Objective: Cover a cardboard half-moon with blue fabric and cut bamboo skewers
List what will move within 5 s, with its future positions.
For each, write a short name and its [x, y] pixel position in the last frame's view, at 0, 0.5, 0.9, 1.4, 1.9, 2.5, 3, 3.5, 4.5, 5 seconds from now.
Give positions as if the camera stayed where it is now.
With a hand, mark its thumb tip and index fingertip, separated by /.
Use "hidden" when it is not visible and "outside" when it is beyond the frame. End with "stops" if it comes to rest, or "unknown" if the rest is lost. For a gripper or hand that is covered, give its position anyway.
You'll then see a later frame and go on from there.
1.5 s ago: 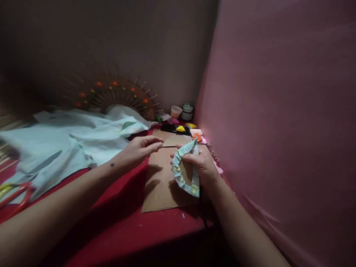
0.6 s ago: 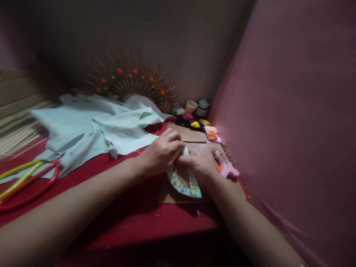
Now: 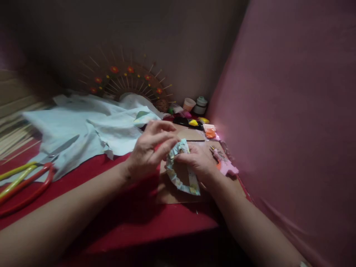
fabric-covered cardboard half-moon: [182, 170] [181, 173] [180, 176] [180, 176] [180, 176] [184, 173] [183, 164] [179, 167] [177, 166] [181, 160]
left hand: [175, 141]/[181, 143] [181, 147]/[179, 150] [183, 153]/[178, 152] [180, 148]/[178, 148] [184, 153]/[180, 150] [185, 154]/[179, 139] [184, 152]/[183, 158] [181, 155]/[174, 161] [181, 150]/[175, 158] [178, 144]/[173, 156]
right hand: [173, 159]/[172, 154] [173, 165]/[169, 162] [173, 168]/[171, 166] [172, 166]/[169, 160] [173, 167]/[173, 164] [179, 146]/[176, 147] [185, 143]/[178, 139] [179, 147]/[180, 145] [181, 149]/[181, 147] [184, 146]/[188, 142]

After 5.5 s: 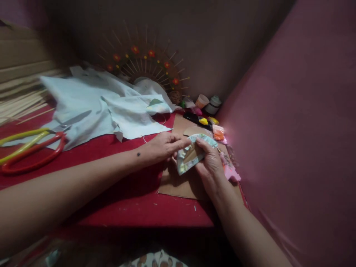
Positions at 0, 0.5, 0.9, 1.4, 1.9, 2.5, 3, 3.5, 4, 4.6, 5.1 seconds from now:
fabric-covered cardboard half-moon: [192, 152] [196, 149] [196, 144] [200, 139] [202, 139] [206, 145] [194, 132] [190, 132] [190, 135] [178, 110] [184, 117]
left hand: [192, 146]/[184, 156] [192, 151]/[184, 159] [190, 147]/[184, 157] [187, 151]/[184, 156] [187, 149]/[183, 153] [184, 142]/[175, 155] [183, 146]/[186, 144] [184, 144]/[188, 143] [185, 145]/[189, 145] [169, 122]/[174, 122] [175, 118]/[179, 115]

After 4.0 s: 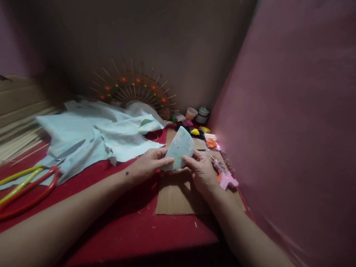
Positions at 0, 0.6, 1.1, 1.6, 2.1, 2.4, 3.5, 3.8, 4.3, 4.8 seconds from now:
fabric-covered cardboard half-moon: [180, 149] [167, 127] [175, 131] [171, 135] stops
bare cardboard half-moon: [190, 144] [190, 144] [190, 144] [190, 144] [190, 144] [190, 144] [177, 140] [173, 139] [132, 162] [121, 137]
light blue fabric sheet: [100, 133] [100, 133] [100, 133] [100, 133] [100, 133] [100, 133] [91, 137] [93, 148] [96, 142] [96, 136]
left hand: [177, 160]/[182, 158] [160, 139]/[165, 138] [167, 133]/[171, 130] [177, 149]/[174, 154] [172, 173]/[165, 179] [156, 170]/[154, 174] [132, 166]/[132, 172] [143, 204]/[153, 205] [123, 165]/[129, 152] [111, 147]/[115, 138]
right hand: [183, 156]/[181, 149] [191, 150]/[189, 148] [174, 165]/[170, 169] [179, 160]/[175, 167] [189, 151]/[187, 157] [186, 151]/[185, 155] unknown

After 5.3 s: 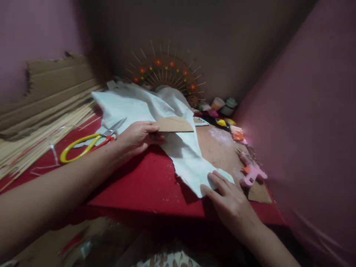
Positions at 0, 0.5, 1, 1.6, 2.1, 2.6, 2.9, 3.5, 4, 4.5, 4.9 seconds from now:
bare cardboard half-moon: [174, 125] [197, 166] [196, 172] [195, 170] [195, 170] [205, 154] [191, 171] [193, 173] [193, 172] [197, 173] [199, 174]
light blue fabric sheet: [150, 119] [158, 122] [159, 123] [154, 121] [154, 122] [155, 118] stops
left hand: [160, 129]/[163, 126] [185, 159]/[186, 159] [184, 160]/[191, 156] [184, 157]/[188, 154] [184, 156]/[185, 154] [185, 149]/[186, 147] [190, 149]/[189, 153] [178, 170]/[195, 157] [184, 170]/[192, 158] [198, 160]/[196, 160] [200, 161]/[197, 161]
right hand: [217, 192]/[203, 188] [228, 192]/[214, 190] [231, 189]/[217, 186] [208, 162]/[205, 160] [212, 162]/[206, 164] stops

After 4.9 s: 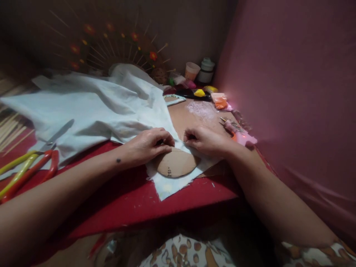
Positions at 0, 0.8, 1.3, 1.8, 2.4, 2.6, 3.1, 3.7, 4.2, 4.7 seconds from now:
light blue fabric sheet: [101, 113] [107, 113] [106, 113] [104, 113] [104, 113] [103, 113] [102, 115] [98, 113] [94, 113] [92, 111]
left hand: [174, 147]/[173, 148] [158, 147]/[159, 137] [161, 168]/[173, 144] [168, 171]/[180, 147] [172, 172]/[180, 151] [170, 171]/[179, 151] [168, 171]/[178, 152] [172, 170]/[187, 142] [172, 173]/[181, 149] [156, 132]/[161, 135]
right hand: [189, 143]/[186, 146] [188, 144]/[187, 146] [188, 144]/[187, 146] [189, 141]/[186, 144] [194, 147]/[195, 151] [193, 146]/[193, 149] [193, 147]/[192, 152] [195, 156]/[190, 161] [189, 156]/[180, 149] [191, 159]/[177, 148]

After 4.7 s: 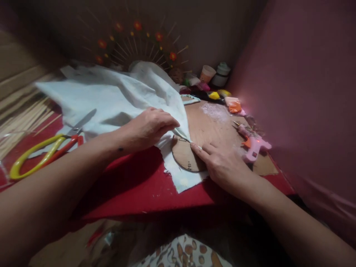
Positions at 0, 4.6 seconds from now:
light blue fabric sheet: [122, 102] [134, 109]
red and yellow scissors: [62, 142] [139, 188]
left hand: [176, 127]/[179, 131] [146, 200]/[143, 212]
right hand: [206, 157]/[192, 145] [195, 160]/[172, 146]

